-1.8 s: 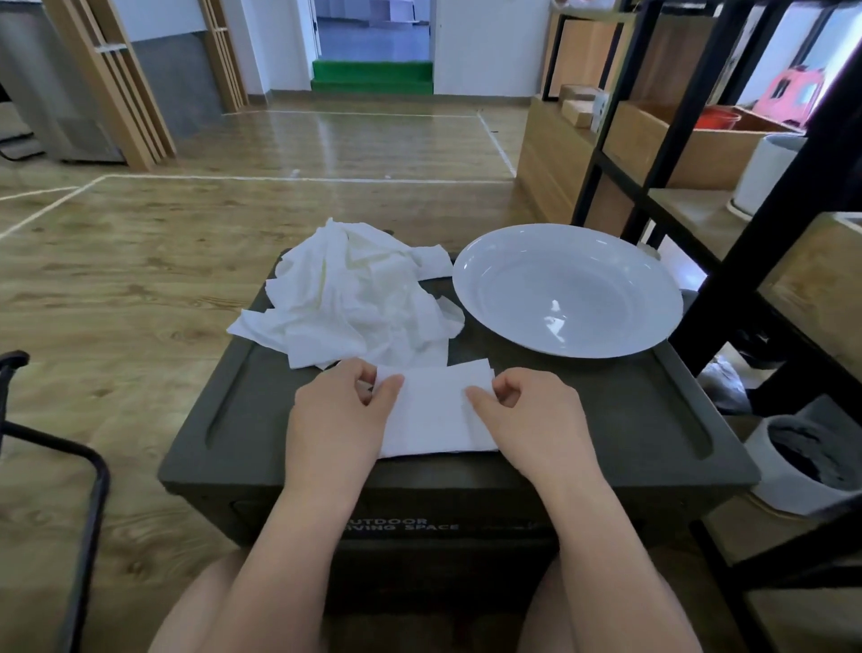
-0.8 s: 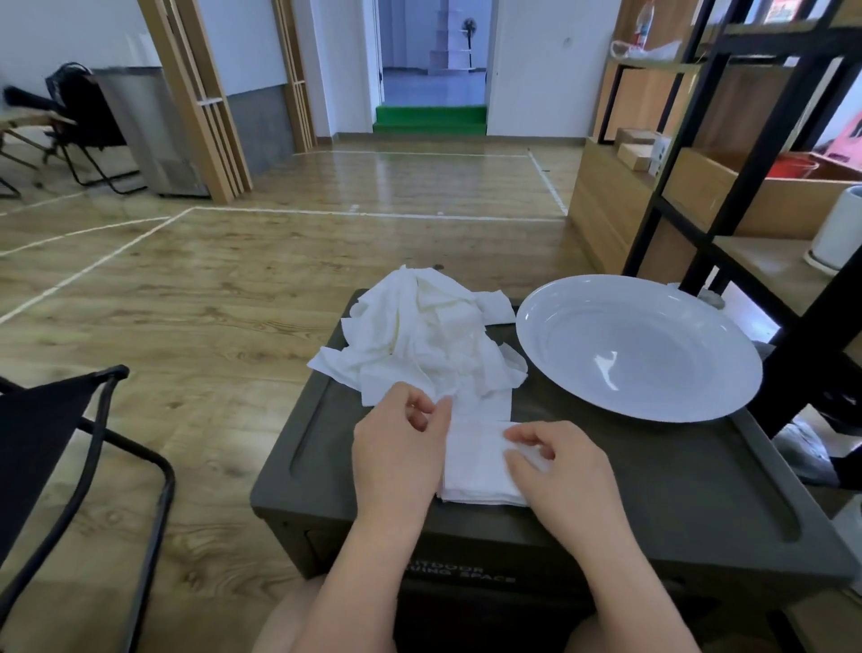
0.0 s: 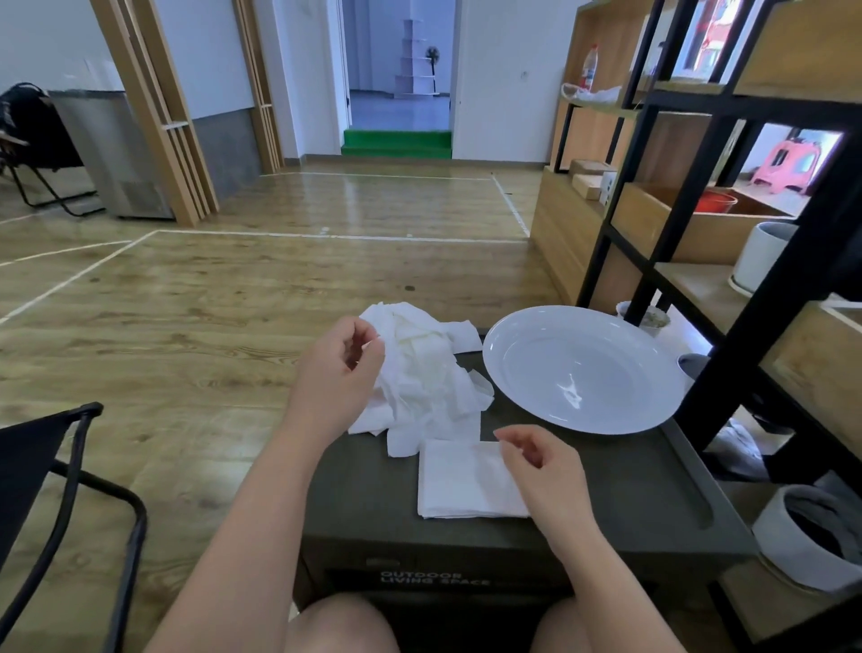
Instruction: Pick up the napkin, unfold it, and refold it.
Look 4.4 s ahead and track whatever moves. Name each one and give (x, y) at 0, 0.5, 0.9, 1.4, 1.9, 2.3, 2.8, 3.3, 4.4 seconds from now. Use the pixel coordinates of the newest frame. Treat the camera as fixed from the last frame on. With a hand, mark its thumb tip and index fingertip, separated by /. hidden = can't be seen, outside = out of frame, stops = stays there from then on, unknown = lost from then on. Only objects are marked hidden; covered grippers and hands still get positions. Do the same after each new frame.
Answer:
white paper napkin: (381, 370) (472, 429) (468, 469) (470, 480) stops
left hand: (378, 344)/(380, 357) (441, 383)/(448, 411) (428, 429)/(404, 465) (441, 445)/(417, 468) (416, 440)/(417, 462) (422, 449)/(419, 451) (429, 429)/(426, 422) (380, 367)/(376, 372) (442, 379)/(450, 380)
right hand: (498, 442)/(490, 434) (494, 399)/(476, 396) (502, 429)/(525, 464) (503, 448)/(512, 462) (510, 441)/(512, 445) (516, 441)/(526, 440) (484, 447)/(485, 453) (484, 427)/(486, 430) (489, 370)/(487, 369)

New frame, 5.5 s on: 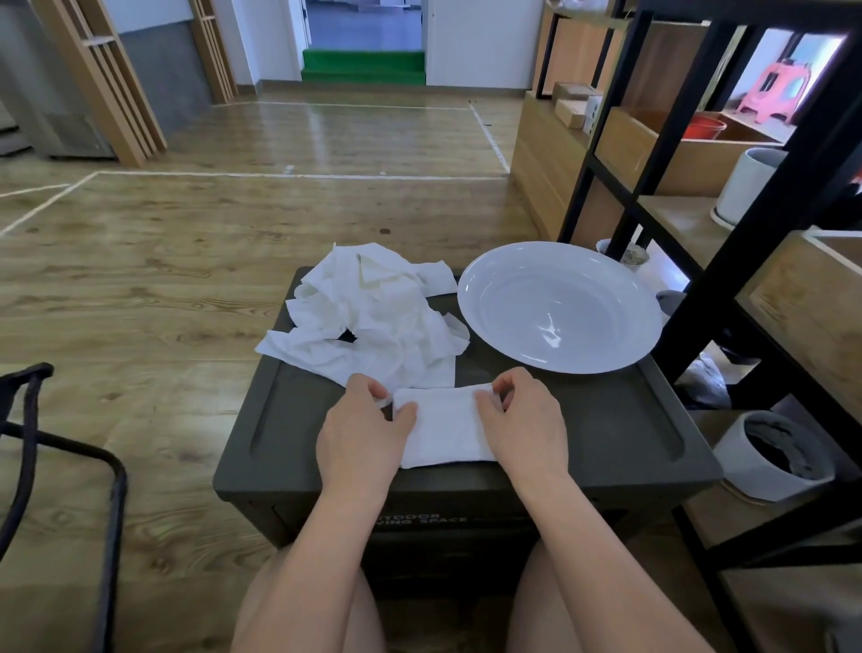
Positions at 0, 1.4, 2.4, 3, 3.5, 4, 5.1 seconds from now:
white paper napkin: hidden hidden (452, 333) (448, 413) (447, 422) (455, 421) (455, 421)
left hand: (406, 397)/(383, 394) (367, 248)/(384, 218) (437, 311)/(441, 293) (409, 390)/(402, 410) (427, 406)/(441, 391) (394, 280)/(397, 252) (417, 243)/(413, 245)
right hand: (485, 388)/(494, 390) (470, 426)/(458, 392) (470, 315)/(461, 331) (486, 393)/(522, 424) (463, 395)/(448, 379) (465, 397)/(451, 383) (461, 359)/(501, 295)

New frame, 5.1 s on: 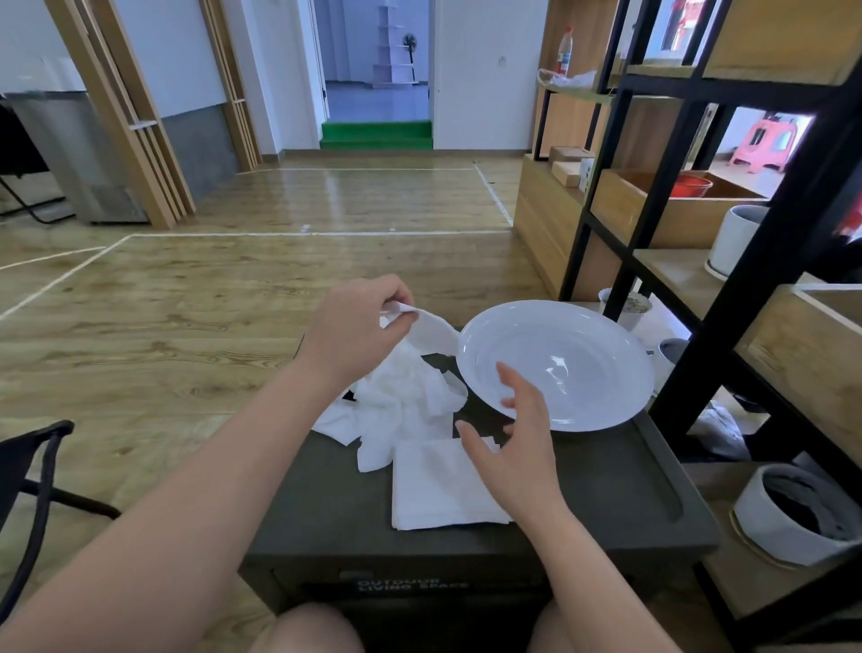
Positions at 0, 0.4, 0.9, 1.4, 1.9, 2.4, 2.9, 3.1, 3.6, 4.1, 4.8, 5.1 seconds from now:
white paper napkin: (420, 330) (436, 406) (442, 461) (445, 480) (444, 480) (444, 491) (437, 492) (444, 488) (445, 488) (458, 478) (447, 473) (444, 472)
left hand: (411, 313)/(407, 315) (415, 372)/(408, 392) (419, 433)/(412, 464) (417, 453)/(400, 432) (434, 501)/(427, 458) (406, 471)/(419, 465) (372, 487)/(412, 481) (404, 433)/(420, 426) (434, 433)/(428, 436) (446, 446)/(446, 442) (430, 431)/(434, 427) (425, 422)/(431, 418)
right hand: (453, 420)/(488, 359) (479, 376)/(458, 388) (473, 419)/(462, 410) (484, 447)/(478, 418) (474, 482)/(465, 455) (486, 467)/(473, 463) (471, 492)/(475, 497) (483, 441)/(475, 433) (478, 442)/(472, 445) (483, 430)/(481, 414) (472, 429)/(464, 424) (474, 418)/(466, 425)

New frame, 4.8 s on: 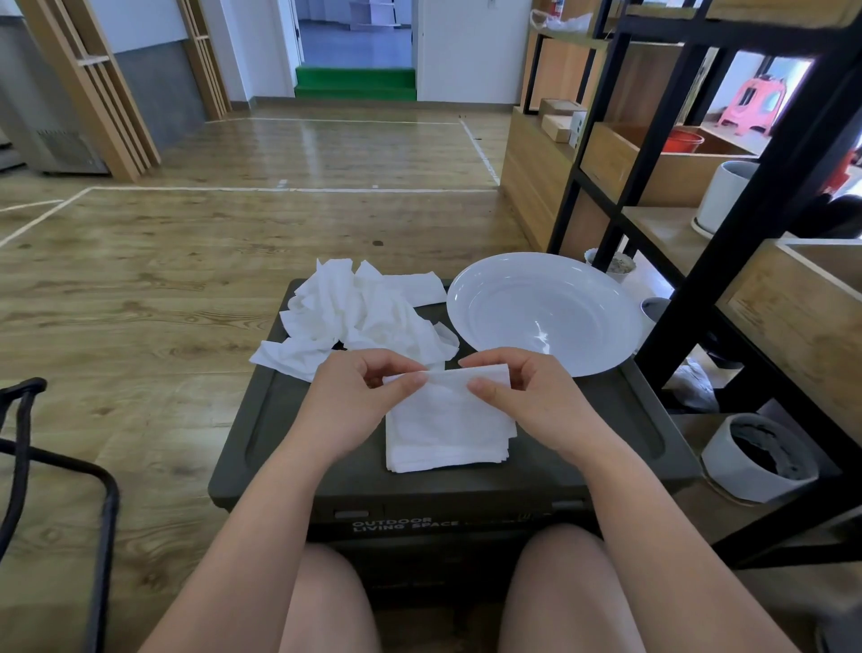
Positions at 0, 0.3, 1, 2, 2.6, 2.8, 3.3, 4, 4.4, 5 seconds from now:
white paper napkin: (448, 407) (445, 407) (437, 421) (444, 427) (444, 427) (444, 427) (444, 427) hidden hidden hidden
white paper napkin: hidden hidden hidden (374, 318) (426, 332) (436, 354) (447, 382) (438, 423) (450, 371) (456, 349)
left hand: (425, 375)/(430, 371) (420, 367)/(426, 362) (406, 388)/(394, 375) (371, 314)/(368, 307) (378, 333)/(410, 344) (389, 346)/(413, 355) (428, 358)/(428, 346) (437, 348)/(436, 360) (418, 335)/(427, 336) (383, 309)/(437, 343)
right hand: (468, 372)/(460, 368) (469, 363)/(461, 369) (470, 379)/(474, 382) (441, 430)/(437, 409) (449, 347)/(450, 315) (461, 324)/(450, 331) (464, 351)/(454, 361) (448, 369)/(456, 382) (472, 341)/(465, 330) (484, 332)/(468, 330)

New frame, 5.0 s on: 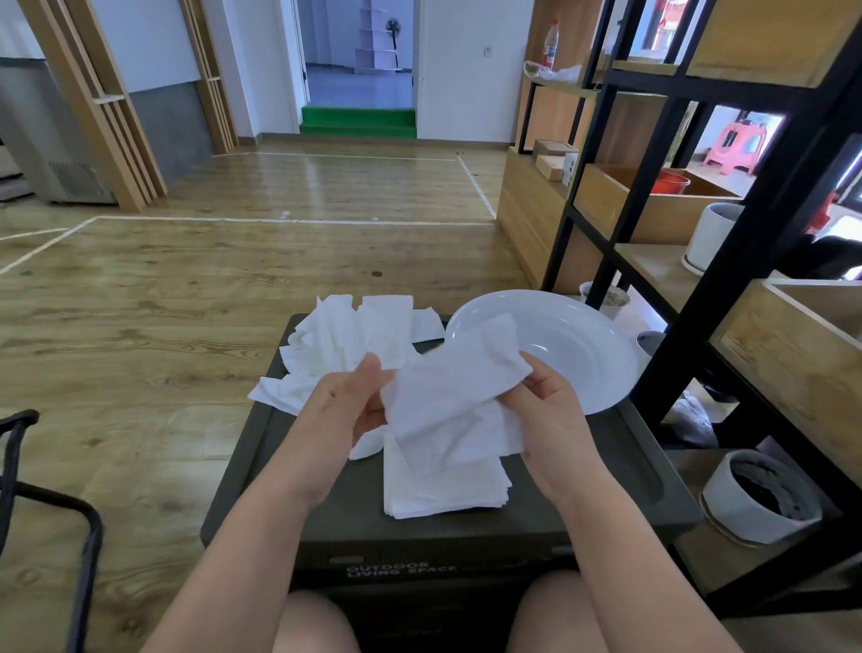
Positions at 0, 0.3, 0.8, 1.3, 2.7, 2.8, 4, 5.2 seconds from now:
white paper napkin: (455, 393) (468, 444) (455, 435) (448, 435) (443, 471) (442, 470) (434, 473) (434, 473)
white paper napkin: (387, 320) (387, 320) (387, 320) (387, 320) (387, 320) (387, 320) (387, 320) (475, 307)
left hand: (384, 354)/(436, 387) (434, 384)/(433, 363) (417, 383)/(429, 392) (403, 391)/(426, 405) (398, 433)/(381, 432) (400, 435)/(391, 426) (444, 383)/(447, 389) (443, 271)/(458, 259)
right hand: (482, 376)/(466, 373) (478, 401)/(472, 394) (496, 369)/(468, 359) (473, 383)/(462, 401) (479, 427)/(490, 434) (478, 420)/(491, 417) (446, 455)/(440, 435) (477, 363)/(509, 321)

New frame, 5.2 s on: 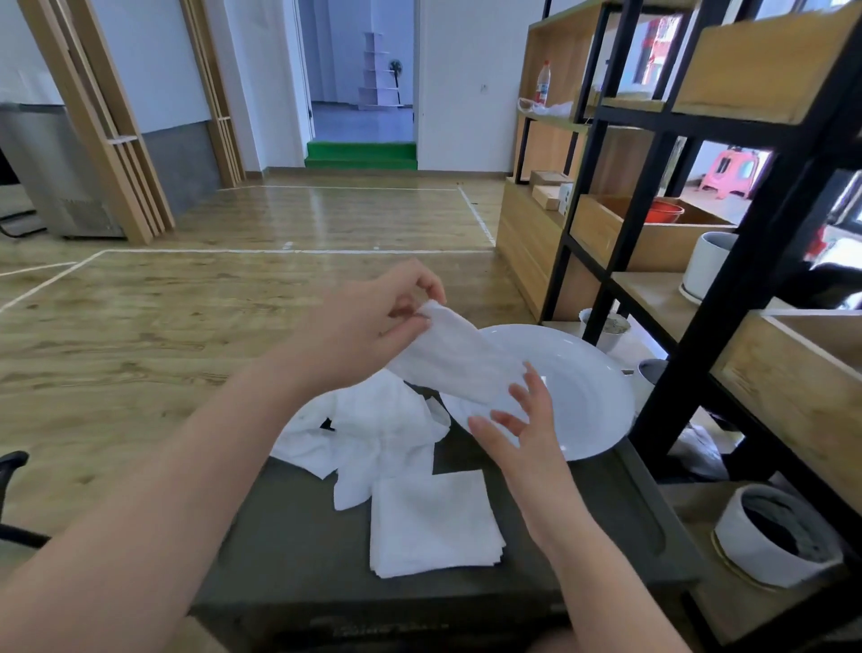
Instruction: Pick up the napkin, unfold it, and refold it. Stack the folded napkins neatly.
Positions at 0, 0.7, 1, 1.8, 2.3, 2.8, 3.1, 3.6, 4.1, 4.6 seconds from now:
white paper napkin: (455, 357) (426, 513) (431, 513) (427, 532) (427, 532) (427, 532) (427, 532) hidden hidden hidden
white paper napkin: (417, 360) (417, 360) (417, 360) (417, 360) (428, 341) (460, 462) (445, 479) (432, 510) (428, 518) (421, 526)
left hand: (425, 318)/(439, 308) (385, 475)/(384, 506) (395, 478)/(377, 479) (433, 357)/(430, 349) (419, 343)/(414, 347) (444, 440)/(469, 437) (425, 481)/(438, 480) (390, 480)/(357, 517) (398, 493)/(387, 474) (401, 482)/(413, 450)
right hand: (462, 410)/(496, 364) (465, 470)/(477, 505) (471, 475)/(477, 488) (433, 497)/(432, 465) (433, 502)/(428, 470) (441, 437)/(435, 416) (454, 425)/(449, 417) (456, 463)/(451, 469) (460, 470)/(476, 467) (434, 504)/(437, 488)

